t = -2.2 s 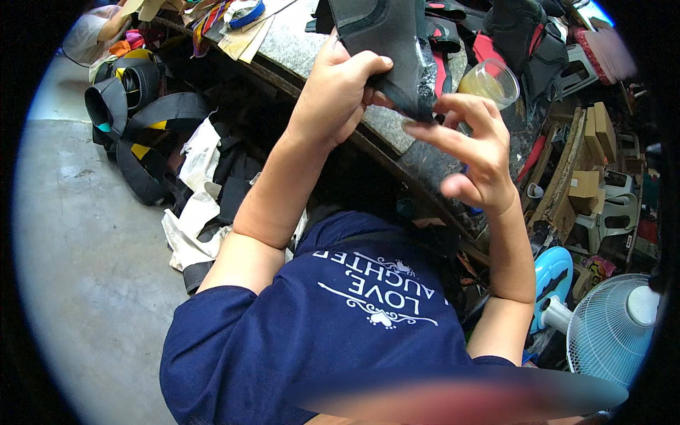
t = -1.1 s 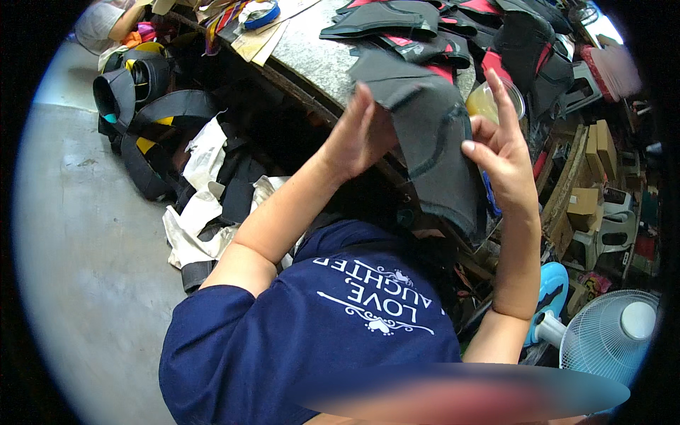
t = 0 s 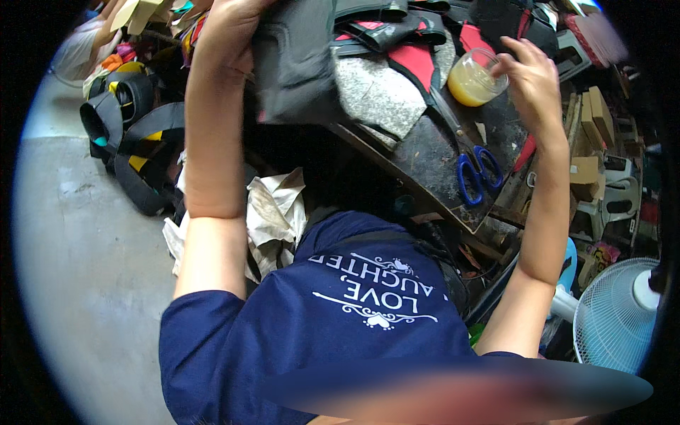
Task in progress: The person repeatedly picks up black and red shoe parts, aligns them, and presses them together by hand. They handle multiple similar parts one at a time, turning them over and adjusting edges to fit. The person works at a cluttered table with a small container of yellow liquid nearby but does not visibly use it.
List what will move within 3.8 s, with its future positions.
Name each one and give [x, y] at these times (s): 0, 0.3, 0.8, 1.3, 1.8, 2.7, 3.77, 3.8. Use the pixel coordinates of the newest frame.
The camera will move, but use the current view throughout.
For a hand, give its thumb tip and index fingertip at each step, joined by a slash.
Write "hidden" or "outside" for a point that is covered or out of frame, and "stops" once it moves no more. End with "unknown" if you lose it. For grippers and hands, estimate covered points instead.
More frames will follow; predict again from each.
black shoe upper: [295, 58] [304, 114] [305, 117] [304, 118] [301, 117] [302, 115] hidden hidden
left hand: outside [342, 90]/[348, 66] [348, 89]/[348, 67] [347, 86]/[344, 70] [345, 82]/[342, 75] [339, 74]/[334, 68] [359, 51]/[360, 28] [359, 51]/[360, 29]
right hand: [495, 68]/[494, 58] [508, 84]/[503, 70] [363, 123]/[375, 80] [353, 144]/[361, 106] [339, 165]/[343, 117] [341, 175]/[351, 128] unknown

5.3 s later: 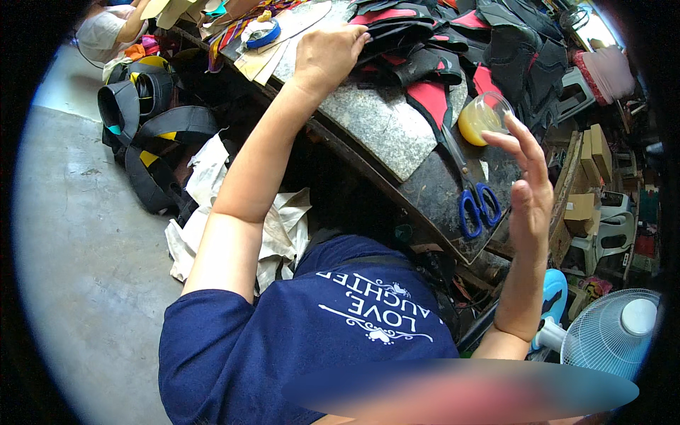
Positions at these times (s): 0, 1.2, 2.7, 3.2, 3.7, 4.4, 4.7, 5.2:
black and red shoe upper: [391, 30] [434, 139] [421, 119] [432, 127] [424, 120] [426, 118] [425, 111] [420, 130]
left hand: [371, 40]/[364, 35] [384, 94]/[430, 111] [412, 111]/[426, 107] [405, 116]/[421, 105] [413, 120]/[424, 108] [406, 117]/[424, 110] [406, 120]/[425, 109] [400, 144]/[414, 121]
right hand: [523, 188]/[510, 119] [469, 157]/[490, 91] [428, 188]/[445, 125] [500, 106]/[497, 99] [525, 165]/[499, 125] [472, 205]/[453, 141] [422, 206]/[452, 125] [537, 136]/[468, 116]

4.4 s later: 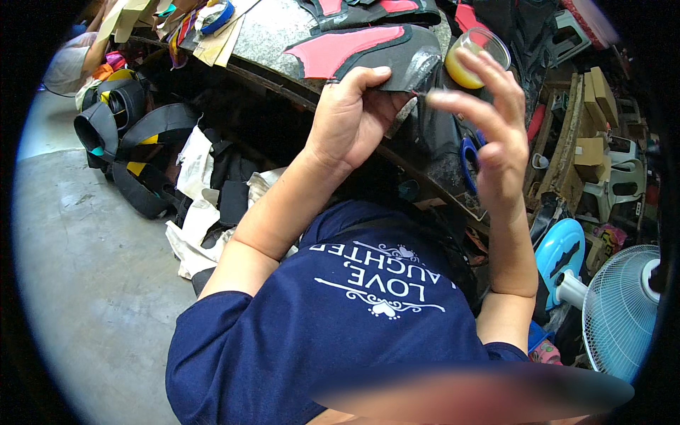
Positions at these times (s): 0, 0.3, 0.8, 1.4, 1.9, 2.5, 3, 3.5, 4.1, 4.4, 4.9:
black and red shoe upper: [404, 64] [402, 56] [400, 78] [395, 78] [392, 76] [381, 68] [372, 64] [377, 65] [368, 64] [365, 57] [297, 53]
left hand: [379, 66]/[400, 55] [380, 69]/[401, 53] [380, 96]/[392, 69] [373, 97]/[385, 71] [367, 86]/[378, 61] [336, 71]/[348, 57] [324, 60]/[337, 58] [326, 59]/[338, 60] [329, 68]/[350, 62] [333, 60]/[357, 49] [262, 26]/[266, 0]
right hand: [471, 158]/[439, 84] [412, 164]/[435, 67] [539, 71]/[454, 56] [441, 135]/[455, 80] [492, 156]/[466, 79] [499, 73]/[477, 55] [520, 68]/[518, 51] [544, 79]/[431, 70] [424, 158]/[405, 74] [413, 139]/[410, 75] [476, 48]/[481, 51]

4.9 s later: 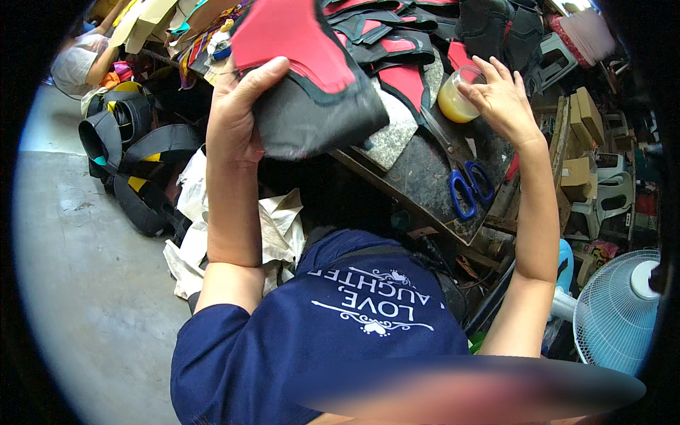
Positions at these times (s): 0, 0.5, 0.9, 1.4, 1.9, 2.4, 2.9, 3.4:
black and red shoe upper: [308, 90] [302, 144] [304, 145] [305, 146] [306, 141] [264, 88] [303, 88] [337, 78]
left hand: [280, 63]/[283, 36] [312, 128]/[321, 111] [311, 128]/[321, 115] [311, 125]/[321, 113] [309, 123]/[317, 113] [240, 59]/[261, 52] [242, 56]/[268, 36] [275, 82]/[333, 54]
right hand: [465, 85]/[470, 86] [486, 108]/[449, 90] [358, 150]/[377, 105] [365, 163]/[366, 112] [359, 151]/[361, 108] [471, 78]/[469, 62] [494, 101]/[494, 81] [387, 108]/[400, 57]

